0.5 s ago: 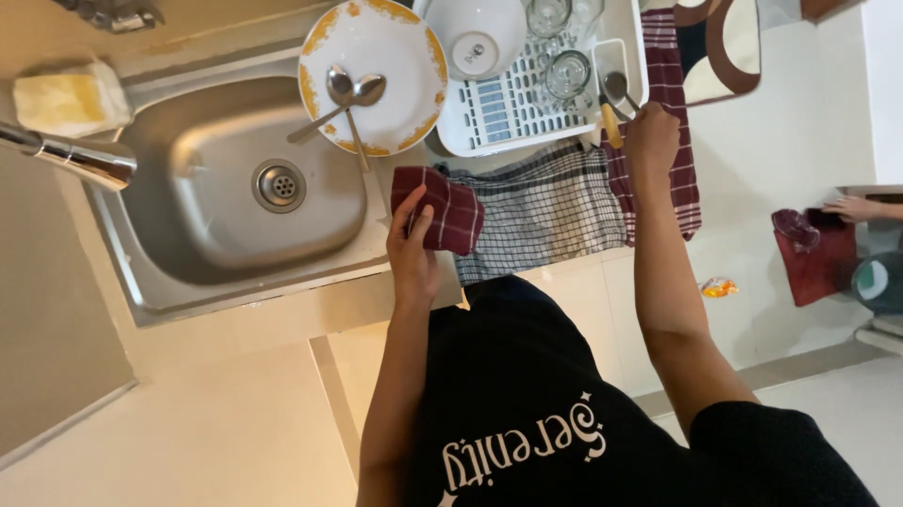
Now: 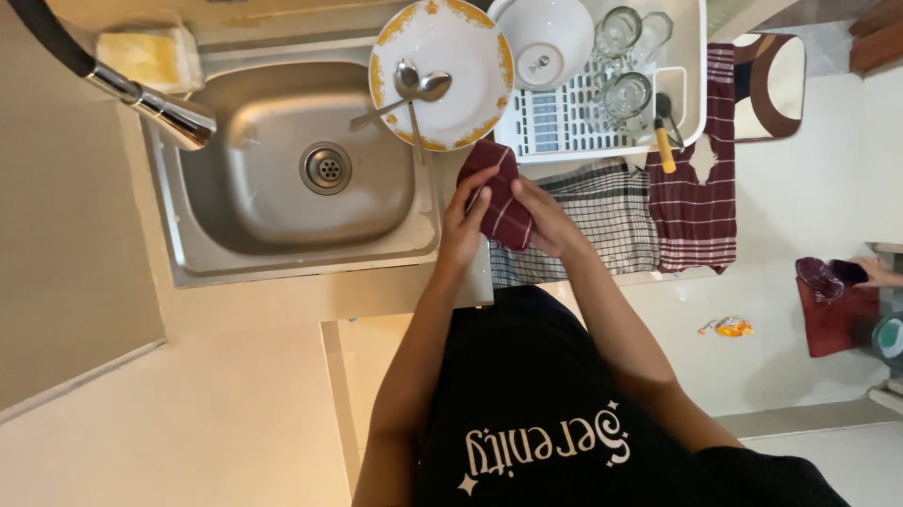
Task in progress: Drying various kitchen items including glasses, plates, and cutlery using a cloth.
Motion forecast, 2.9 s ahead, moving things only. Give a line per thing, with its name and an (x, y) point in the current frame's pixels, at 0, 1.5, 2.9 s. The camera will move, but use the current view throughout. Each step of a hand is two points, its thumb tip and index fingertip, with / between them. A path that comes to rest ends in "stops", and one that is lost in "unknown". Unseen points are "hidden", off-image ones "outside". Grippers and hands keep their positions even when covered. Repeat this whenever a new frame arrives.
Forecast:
maroon checked cloth: (497, 194) (529, 181) (556, 135)
metal spoon: (402, 101) (389, 72) (522, 187)
left hand: (481, 187)/(491, 171) (377, 121)/(382, 102) (514, 205)/(522, 205)
right hand: (520, 183)/(505, 171) (543, 194)/(543, 178) (551, 167)/(556, 137)

